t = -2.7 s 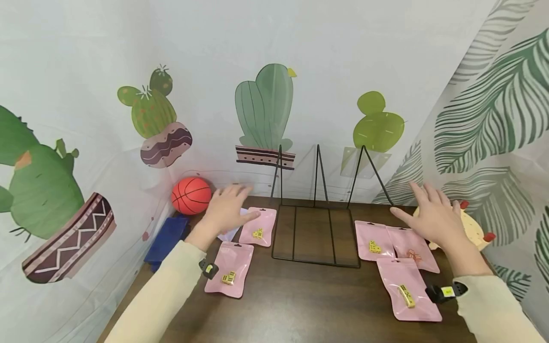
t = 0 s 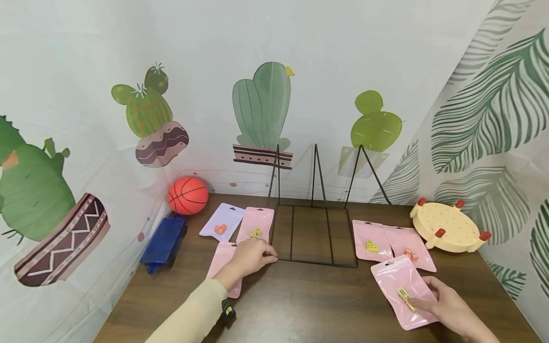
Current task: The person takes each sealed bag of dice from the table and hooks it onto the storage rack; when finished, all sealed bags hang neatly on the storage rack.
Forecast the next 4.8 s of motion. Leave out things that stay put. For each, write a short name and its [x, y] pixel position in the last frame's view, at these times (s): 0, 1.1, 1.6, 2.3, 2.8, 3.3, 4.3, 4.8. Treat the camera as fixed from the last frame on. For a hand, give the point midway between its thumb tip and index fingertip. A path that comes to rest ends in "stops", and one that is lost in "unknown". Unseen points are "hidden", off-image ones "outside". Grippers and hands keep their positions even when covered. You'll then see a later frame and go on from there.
pink bag of yellow dice: [404, 292] [398, 263] [403, 248] [396, 235] [387, 219] [374, 190] [363, 175] [361, 175]
right hand: [415, 293] [414, 270] [419, 254] [412, 241] [403, 226] [388, 197] [380, 194] [403, 220]

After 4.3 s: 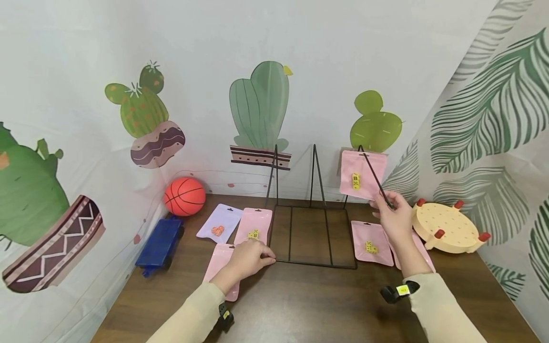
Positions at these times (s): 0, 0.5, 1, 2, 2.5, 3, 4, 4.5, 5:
pink bag of orange dice: [422, 253] [422, 253] [422, 253] [409, 251] [410, 258] [412, 266] [422, 250] [416, 240] [405, 244]
right hand: [379, 195] [403, 221] [423, 255] [426, 262] [427, 270] [427, 278] [438, 269] [435, 259] [426, 260]

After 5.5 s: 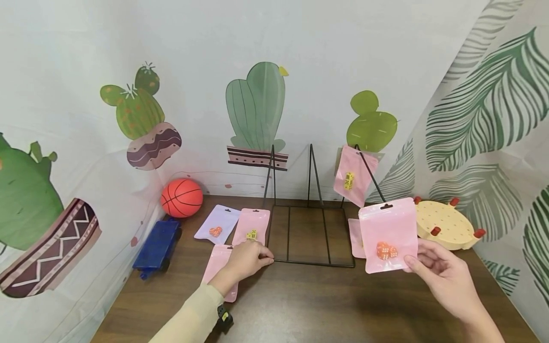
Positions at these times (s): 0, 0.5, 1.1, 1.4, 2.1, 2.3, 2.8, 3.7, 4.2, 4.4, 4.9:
pink bag of orange dice: [389, 236] [387, 228] [374, 208] [367, 197] [365, 185] stops
pink bag of yellow dice: [356, 238] [356, 238] [356, 238] [356, 238] [356, 238] [356, 238] [356, 238] [370, 238] [373, 239] [374, 243] [377, 251]
right hand: [411, 254] [407, 247] [391, 226] [383, 213] [379, 210] [382, 214] [386, 230] [389, 248] [391, 250] [391, 254] [394, 262]

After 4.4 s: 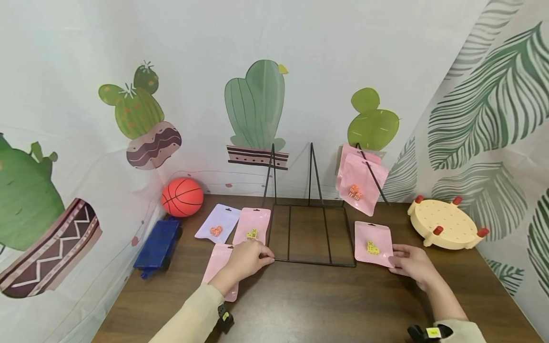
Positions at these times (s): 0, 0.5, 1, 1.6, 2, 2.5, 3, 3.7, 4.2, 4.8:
pink bag of yellow dice: [374, 244] [376, 252] [378, 251] [365, 256] [348, 250] [331, 240] [326, 232] [319, 209] [314, 188] [311, 173]
right hand: [393, 253] [396, 261] [398, 261] [388, 265] [374, 260] [359, 251] [351, 245] [340, 223] [333, 201] [328, 186]

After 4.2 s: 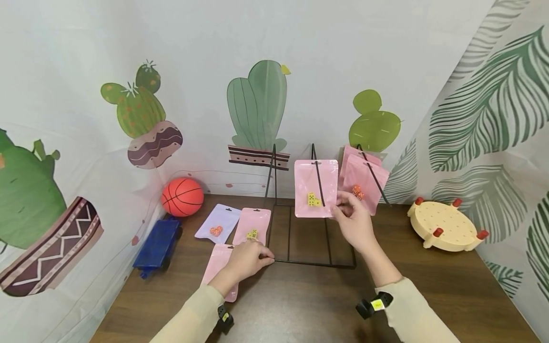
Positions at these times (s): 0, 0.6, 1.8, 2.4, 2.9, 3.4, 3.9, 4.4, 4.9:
pink bag of yellow dice: [316, 189] [313, 175] [317, 168] stops
pink bag of yellow dice: [216, 265] [216, 265] [216, 265] [216, 265] [229, 270] [227, 275] [235, 290] [266, 289] [300, 260]
left hand: [275, 260] [274, 260] [275, 261] [266, 256] [234, 260] [224, 268] [230, 276] [258, 276] [286, 253]
right hand: [334, 201] [329, 187] [334, 208] [342, 244] [347, 265] stops

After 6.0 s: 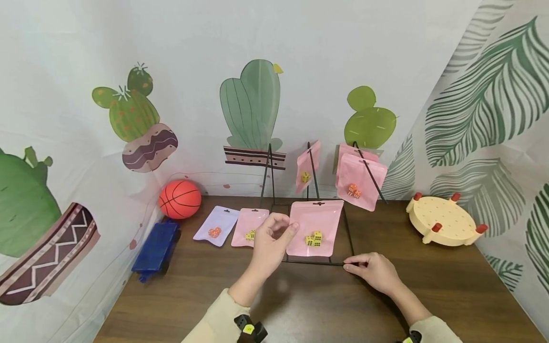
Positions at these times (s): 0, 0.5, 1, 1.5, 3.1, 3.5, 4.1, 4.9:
pink bag of yellow dice: [314, 229] [313, 217] [311, 195] [310, 186] stops
lavender bag of orange dice: [216, 226] [216, 226] [216, 226] [216, 226] [216, 226] [220, 223] [218, 229] [216, 240]
left hand: [297, 226] [296, 216] [297, 198] [297, 189] [223, 221] [219, 225] [213, 228] [203, 231]

